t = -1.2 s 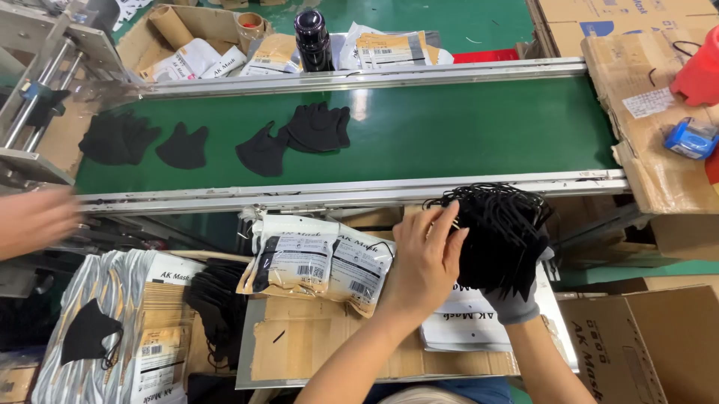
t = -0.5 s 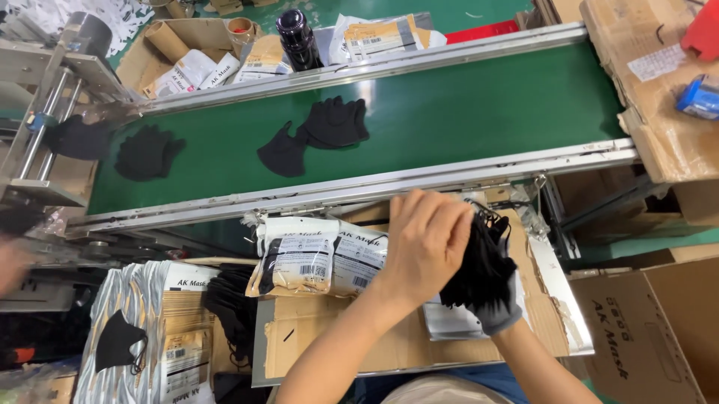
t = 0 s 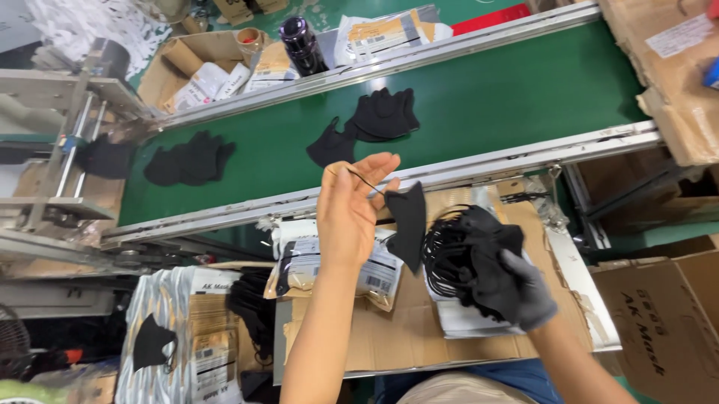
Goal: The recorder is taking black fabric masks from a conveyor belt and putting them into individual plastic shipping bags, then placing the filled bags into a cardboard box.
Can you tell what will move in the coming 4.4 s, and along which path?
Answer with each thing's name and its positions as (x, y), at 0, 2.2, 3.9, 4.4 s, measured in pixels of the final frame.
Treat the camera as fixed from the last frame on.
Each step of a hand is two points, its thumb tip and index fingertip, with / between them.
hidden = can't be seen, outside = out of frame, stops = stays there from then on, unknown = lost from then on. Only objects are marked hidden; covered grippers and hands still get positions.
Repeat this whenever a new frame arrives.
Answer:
stack of black masks: (474, 260) (542, 254) (627, 204) hidden
single black mask: (331, 146) (331, 146) (451, 70) (143, 257)
stack of black masks: (383, 114) (383, 114) (468, 92) hidden
left hand: (347, 171)/(360, 171) (298, 187)/(297, 179) (443, 108)/(440, 100) (216, 251)/(200, 237)
right hand: (506, 256)/(482, 237) (593, 251)/(584, 240) (635, 215)/(649, 190) unknown

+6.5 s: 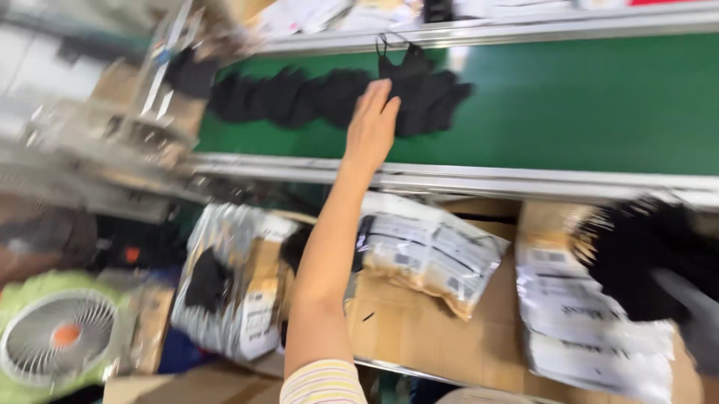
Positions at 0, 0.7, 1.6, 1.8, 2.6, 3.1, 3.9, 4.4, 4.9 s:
stack of black masks: (640, 258) (596, 250) hidden hidden hidden (644, 247) (608, 312) (613, 318) (562, 387)
stack of black masks: (421, 99) (557, 94) stops
AK Mask plastic bag: (567, 275) (567, 275) (567, 275) (567, 275) (567, 275) (567, 275) (552, 251) (569, 264) (538, 397)
left hand: (390, 112)/(389, 96) (568, 232)/(581, 180) (327, 217)/(329, 215) (291, 251)/(289, 256) (285, 248)/(283, 250) (585, 319)/(586, 295) (575, 295)/(581, 287) (601, 318)/(614, 288) (590, 371)/(591, 366)
right hand: (663, 281)/(662, 275) (602, 267)/(610, 231) unknown

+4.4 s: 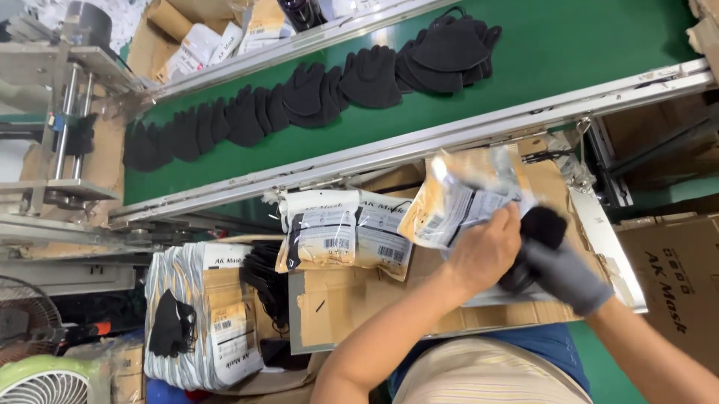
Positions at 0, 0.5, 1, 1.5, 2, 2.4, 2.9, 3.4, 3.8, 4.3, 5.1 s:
stack of black masks: (534, 241) (511, 317) hidden hidden hidden hidden hidden hidden hidden hidden hidden
stack of black masks: (449, 53) (449, 53) (449, 53) (449, 53) (449, 53) (449, 53) (466, 74) (454, 137) (476, 178) (475, 174) (500, 171)
AK Mask plastic bag: (466, 204) (470, 330) (469, 283) (356, 224) stops
left hand: (512, 244)/(515, 214) (513, 293)/(514, 288) (485, 243)/(479, 237) (353, 201)/(334, 175) (401, 142)/(380, 98) (369, 103)/(367, 83) (436, 95)/(438, 70) (457, 151)/(435, 118) (474, 219)/(450, 136) (460, 203)/(443, 142) (480, 216)/(458, 153)
right hand: (528, 239)/(522, 228) (495, 333)/(483, 311) (475, 260)/(474, 249) (415, 224)/(411, 227) (574, 77)/(575, 78) (616, 39)/(628, 49) (493, 71)/(509, 47) (472, 167)/(486, 102) (481, 211)/(494, 131) (472, 203)/(483, 140) (494, 183)/(518, 181)

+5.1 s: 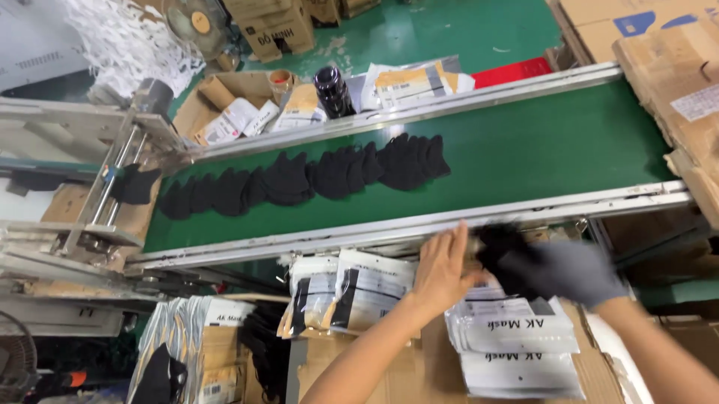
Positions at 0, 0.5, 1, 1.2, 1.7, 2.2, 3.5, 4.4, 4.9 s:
stack of black masks: (511, 258) (613, 257) (560, 247) (558, 252) (525, 281) (556, 323) hidden hidden hidden
filled AK Mask bag: (309, 295) (309, 295) (309, 295) (309, 295) (309, 295) (309, 295) (309, 295) (313, 279) (315, 271)
AK Mask plastic bag: (371, 292) (371, 292) (371, 292) (371, 292) (371, 292) (371, 292) (371, 292) (371, 292) (401, 263)
AK Mask plastic bag: (500, 303) (500, 303) (475, 294) (477, 293) (478, 298) (490, 275) (536, 389) (329, 285) (347, 264)
left hand: (490, 300)/(472, 235) (495, 331)/(498, 314) (500, 334)/(502, 330) (499, 339)/(502, 335) (503, 336)/(500, 329) (525, 308)/(527, 303) (518, 362)/(518, 344) (307, 250)/(307, 251) (338, 282)/(309, 267)
right hand: (505, 269)/(528, 270) (560, 252)/(587, 255) (581, 249)/(583, 239) (570, 265)/(575, 244) (543, 310)/(530, 266) (549, 325)/(540, 314) (517, 384)/(510, 364) (396, 337)/(389, 293) (404, 270)/(411, 269)

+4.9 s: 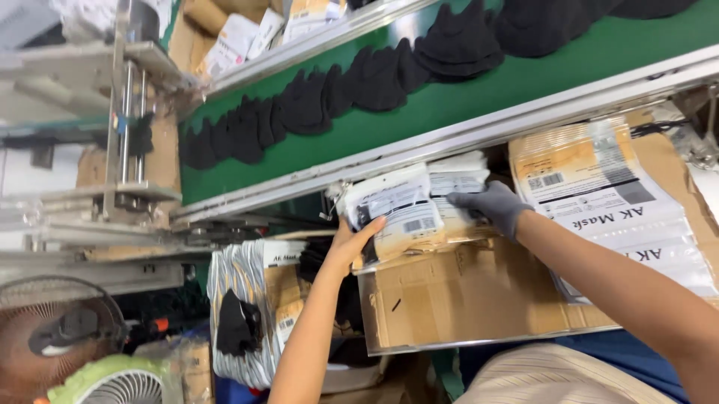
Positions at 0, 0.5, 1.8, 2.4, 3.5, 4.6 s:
filled AK Mask bag: (354, 219) (456, 182) hidden hidden hidden hidden
AK Mask plastic bag: (455, 196) outside hidden hidden hidden hidden
AK Mask plastic bag: (395, 211) (477, 124) hidden hidden hidden hidden
stack of black masks: (597, 47) (597, 47) outside outside (601, 160) (615, 234)
right hand: (452, 200)/(459, 196) (635, 200)/(638, 149) outside outside (578, 226)/(615, 135) (577, 233)/(563, 178)

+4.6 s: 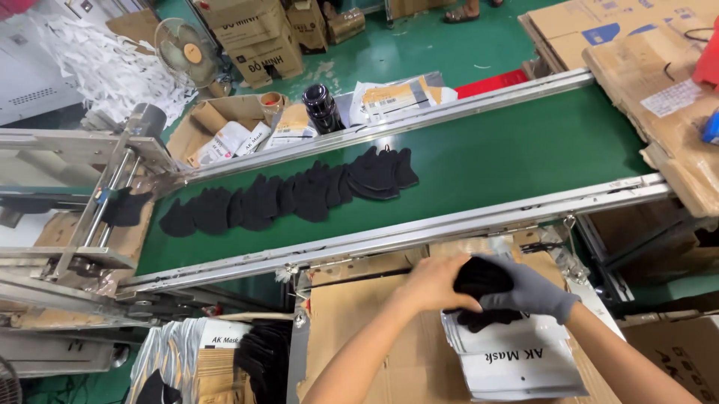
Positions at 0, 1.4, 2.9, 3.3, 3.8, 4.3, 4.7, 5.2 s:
stack of black masks: (485, 290) (533, 279) hidden hidden hidden hidden hidden hidden
AK Mask plastic bag: (494, 331) (475, 284) (456, 382) (480, 349) (351, 306) stops
stack of black masks: (348, 180) (348, 180) (348, 180) (348, 180) (348, 180) (348, 180) (430, 172) (459, 167)
left hand: (476, 317)/(461, 245) (498, 322)/(499, 315) (495, 360)/(503, 360) (486, 316)/(479, 301) (326, 263)/(304, 243) (307, 203)/(303, 187) (395, 203)/(392, 177) (464, 187)/(463, 159)
right hand: (481, 303)/(475, 259) (540, 289)/(532, 258) (489, 386)/(485, 359) (483, 335)/(478, 318) (532, 293)/(527, 285) unknown

